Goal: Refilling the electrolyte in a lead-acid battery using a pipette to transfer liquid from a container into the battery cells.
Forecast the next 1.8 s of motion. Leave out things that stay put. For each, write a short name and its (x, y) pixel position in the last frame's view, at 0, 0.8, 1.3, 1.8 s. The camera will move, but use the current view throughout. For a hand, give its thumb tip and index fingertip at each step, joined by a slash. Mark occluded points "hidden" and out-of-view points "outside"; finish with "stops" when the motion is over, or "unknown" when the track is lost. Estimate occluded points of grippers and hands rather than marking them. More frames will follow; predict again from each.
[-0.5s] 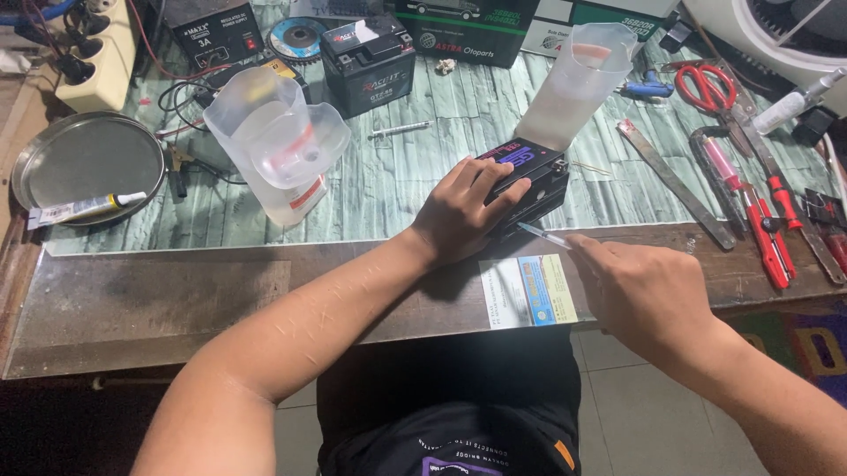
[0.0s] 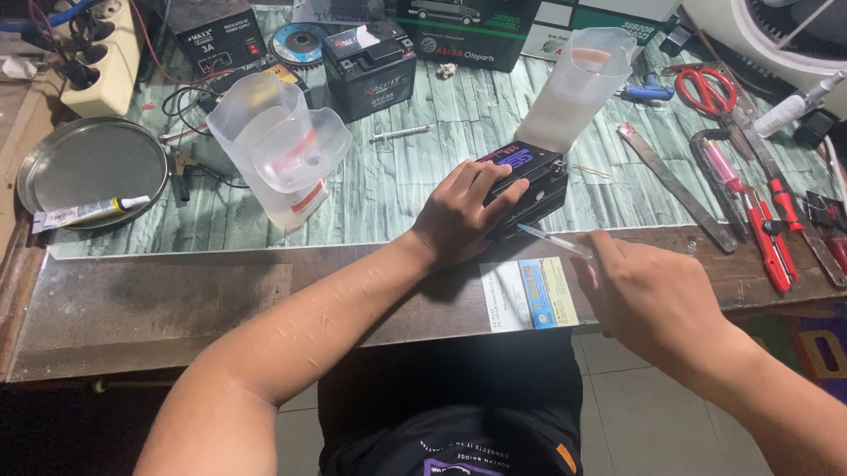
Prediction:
left hand: (522, 202)/(523, 183) (533, 220)/(521, 181) (524, 203)/(524, 186) (518, 197)/(523, 184)
right hand: (586, 267)/(598, 255) (591, 257)/(597, 237) (609, 269)/(608, 282) (587, 272)/(610, 286)

